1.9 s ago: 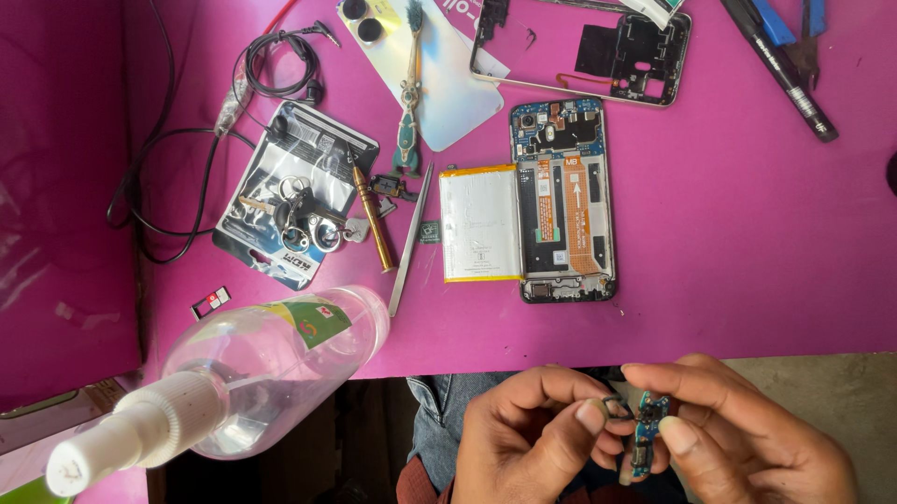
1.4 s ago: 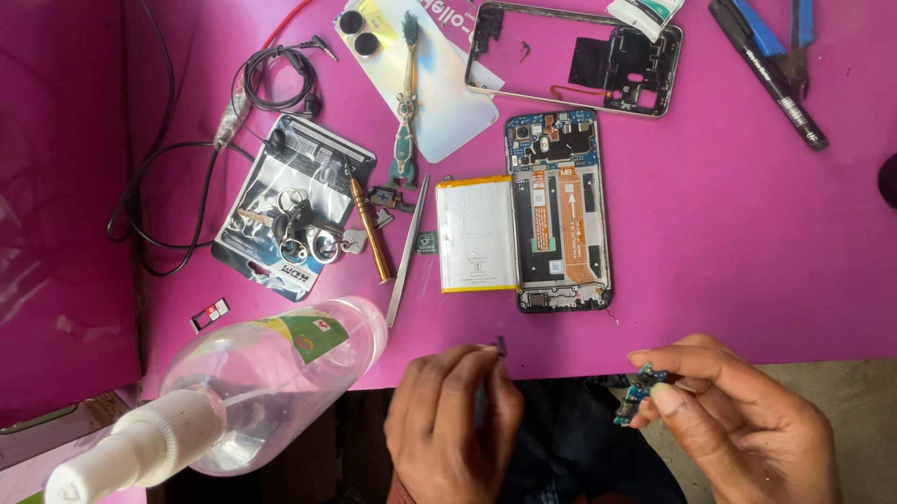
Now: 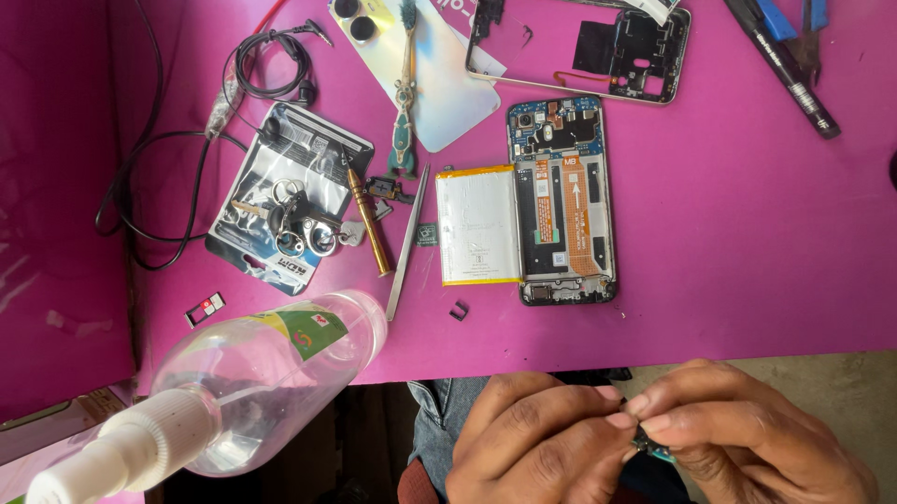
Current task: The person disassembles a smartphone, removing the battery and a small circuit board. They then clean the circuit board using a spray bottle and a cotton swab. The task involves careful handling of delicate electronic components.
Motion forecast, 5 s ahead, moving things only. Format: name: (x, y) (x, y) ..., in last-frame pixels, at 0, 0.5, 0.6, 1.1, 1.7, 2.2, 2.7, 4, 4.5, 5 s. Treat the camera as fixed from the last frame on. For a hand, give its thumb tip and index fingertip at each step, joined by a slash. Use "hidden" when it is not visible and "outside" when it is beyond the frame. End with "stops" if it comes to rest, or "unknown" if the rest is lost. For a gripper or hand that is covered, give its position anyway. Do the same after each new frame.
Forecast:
small blue circuit board: (648, 440) (658, 455) (654, 451) (653, 435) (652, 431) (643, 423) (641, 416) (639, 430) (634, 456) (632, 458)
left hand: (653, 432)/(624, 412) (637, 452)/(622, 442) (633, 451)/(617, 437) (639, 457)/(622, 441) (642, 429)/(611, 425) (632, 444)/(611, 416) (624, 436)/(618, 417) (620, 442)/(601, 411) (627, 452)/(605, 441) (622, 460)/(605, 462)
right hand: (668, 440)/(657, 425) (662, 454)/(654, 430) (657, 446)/(650, 425) (659, 429)/(647, 412) (666, 430)/(657, 412) (666, 437)/(650, 406) (665, 427)/(650, 381) (659, 439)/(663, 419) (661, 468)/(655, 432) (659, 481)/(656, 432)

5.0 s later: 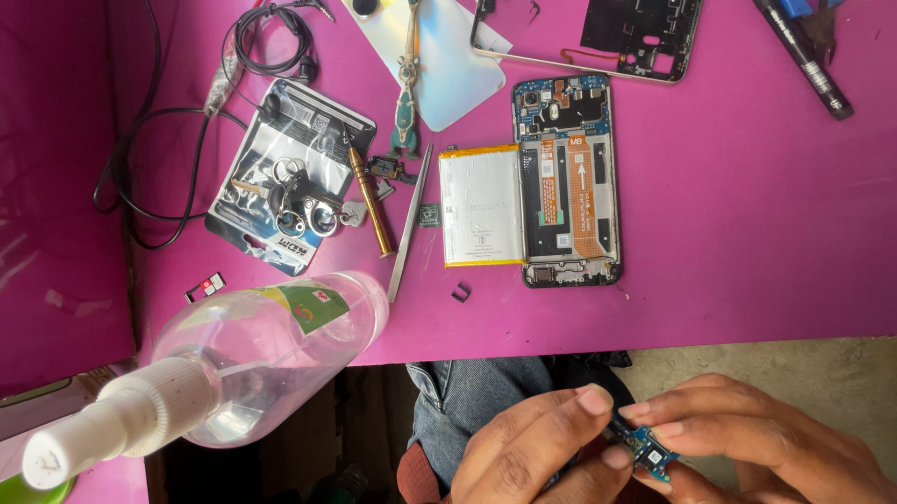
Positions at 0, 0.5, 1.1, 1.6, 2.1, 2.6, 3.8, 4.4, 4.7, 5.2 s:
small blue circuit board: (643, 448) (638, 448) (649, 446) (653, 442) (657, 439) (654, 437) (588, 476) (596, 478) (596, 499) (629, 478)
left hand: (635, 451)/(618, 453) (620, 441)/(599, 447) (621, 431)/(604, 417) (640, 439)/(606, 416) (641, 447)/(608, 429) (642, 451)/(607, 425) (570, 493)/(564, 475) (580, 492)/(573, 477) outside/(574, 501) outside
right hand: (667, 470)/(667, 421) (656, 479)/(662, 429) (665, 475)/(658, 422) (675, 457)/(660, 409) (688, 450)/(662, 412) (695, 432)/(666, 408) outside outside outside (658, 444)/(661, 430)

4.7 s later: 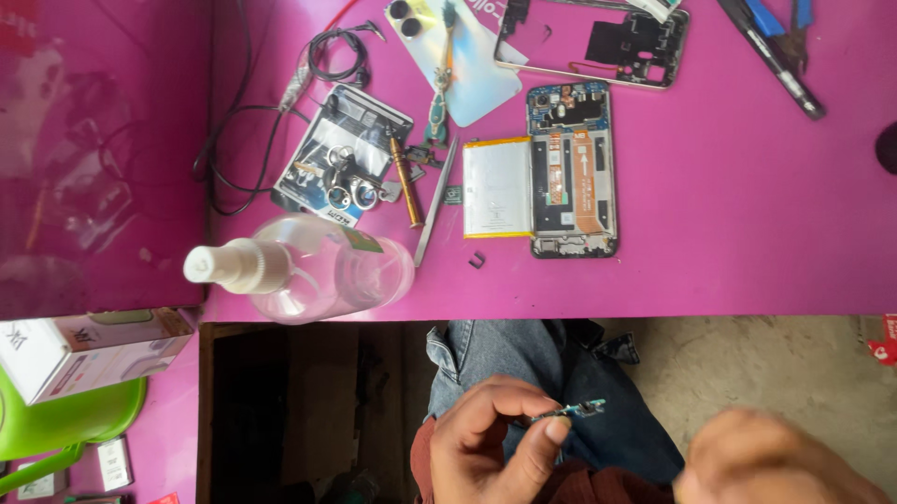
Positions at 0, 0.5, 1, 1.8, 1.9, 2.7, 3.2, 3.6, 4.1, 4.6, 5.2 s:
small blue circuit board: (569, 410) (610, 422) (680, 253) (637, 232) (632, 238) (625, 334) (633, 354) (611, 353) (608, 350) stops
clear spray bottle with white nozzle: (317, 269) (317, 269) (317, 269) (544, 390) (567, 392) (582, 444) (569, 430) (569, 412) stops
left hand: (562, 422)/(551, 413) (592, 454)/(561, 412) (377, 313)/(115, 282) (556, 422)/(509, 272) (575, 420)/(539, 271) (589, 438)/(598, 371) (606, 426)/(628, 393) (632, 387)/(663, 350) (627, 389)/(647, 358) (622, 398)/(651, 353) (614, 407)/(630, 353)
right hand: (699, 495)/(683, 441) (647, 416)/(649, 403) (706, 263)/(707, 254) (661, 248)/(660, 230) (657, 252)/(655, 238) (660, 350)/(654, 316) (660, 365)/(680, 338) (654, 379)/(673, 363) (639, 380)/(666, 364) (627, 380)/(661, 363) (633, 373)/(658, 360)

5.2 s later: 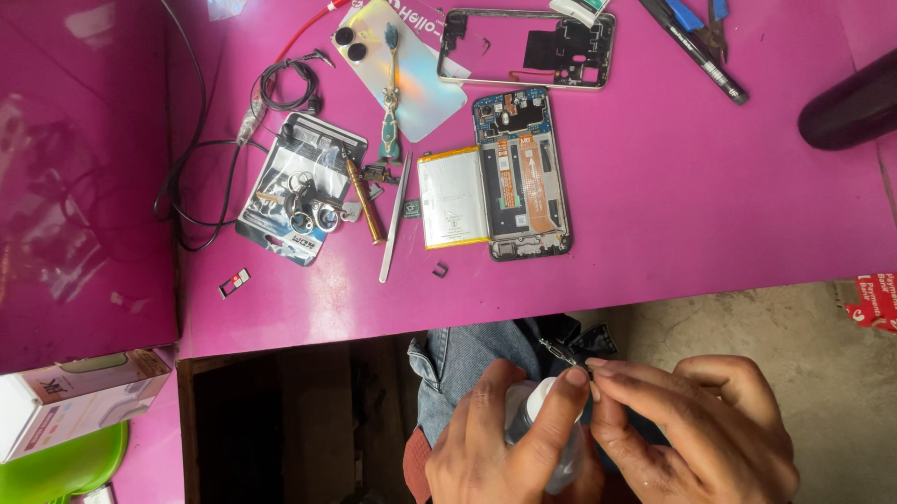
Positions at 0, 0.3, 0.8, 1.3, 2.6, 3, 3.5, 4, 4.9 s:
small blue circuit board: (566, 356) (566, 354) (564, 355) (564, 355) (555, 342) (577, 312) (603, 278) (626, 248) (608, 260)
clear spray bottle with white nozzle: (535, 423) (531, 420) (529, 418) (533, 422) (525, 411) (408, 422) (243, 296) (179, 317) (197, 315)
left hand: (576, 419)/(575, 366) (573, 416)/(572, 361) (578, 420)/(568, 368) (583, 415)/(579, 365) (562, 395)/(550, 375) (383, 408)/(268, 414) (262, 293)/(102, 305) (221, 299)/(14, 343) (396, 124)/(386, 128)

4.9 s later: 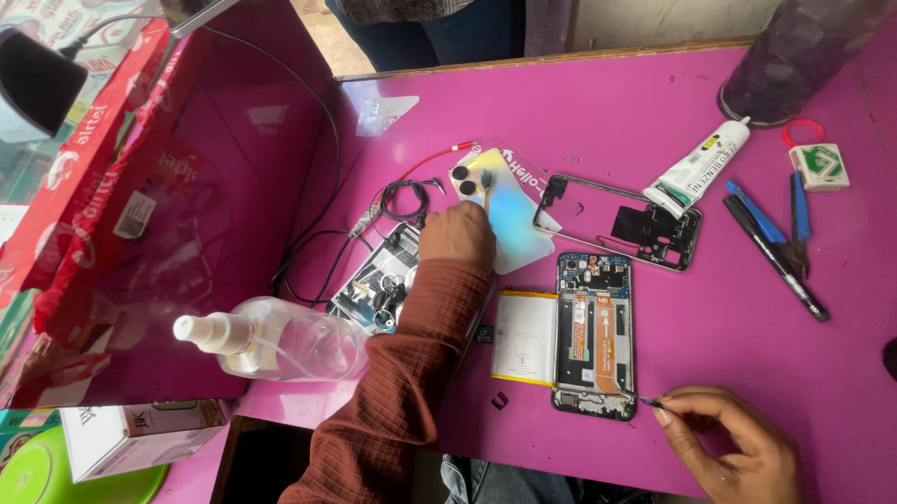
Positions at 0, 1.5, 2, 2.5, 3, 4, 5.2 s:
small blue circuit board: (652, 403) (642, 396) (644, 397) (655, 420) (646, 431) (689, 425) (684, 409)
toothbrush with blue bristles: (485, 213) (617, 447) (611, 457) (579, 445) (613, 423) (611, 409) (603, 404)
left hand: (482, 226)/(472, 228) (608, 489)/(609, 437) (608, 487)/(600, 437) (602, 466)/(595, 435) (637, 442)/(635, 423) (583, 431)/(606, 395) (571, 429)/(598, 386)
right hand: (666, 415)/(666, 402) (657, 418)/(671, 410) (658, 417)/(675, 419) (668, 435)/(692, 442) (670, 466)/(685, 415) (707, 437)/(668, 412) (698, 417)/(667, 408)

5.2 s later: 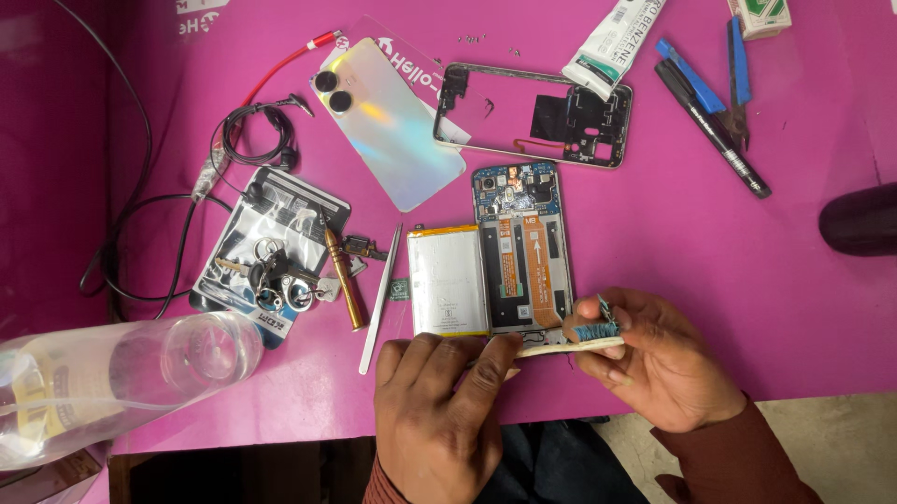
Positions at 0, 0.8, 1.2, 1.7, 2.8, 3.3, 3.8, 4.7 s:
small blue circuit board: (608, 314) (608, 308) (605, 309) (624, 296) (609, 292) (621, 273) (627, 284) (627, 279)
toothbrush with blue bristles: (516, 353) (513, 345) (509, 350) (549, 383) (573, 377) (564, 350) (557, 359) (571, 357)
left hand: (489, 379)/(510, 326) (488, 387)/(508, 324) (483, 396)/(503, 325) (544, 390)/(547, 347) (557, 395)/(580, 364) (561, 377)/(561, 330) (554, 386)/(557, 338) (564, 390)/(565, 346)
right hand: (623, 319)/(590, 316) (632, 310)/(630, 323) (623, 312)/(603, 312) (633, 308)/(614, 304) (629, 302)/(624, 290) (636, 293)/(618, 287) (626, 310)/(608, 263) (628, 311)/(608, 280)

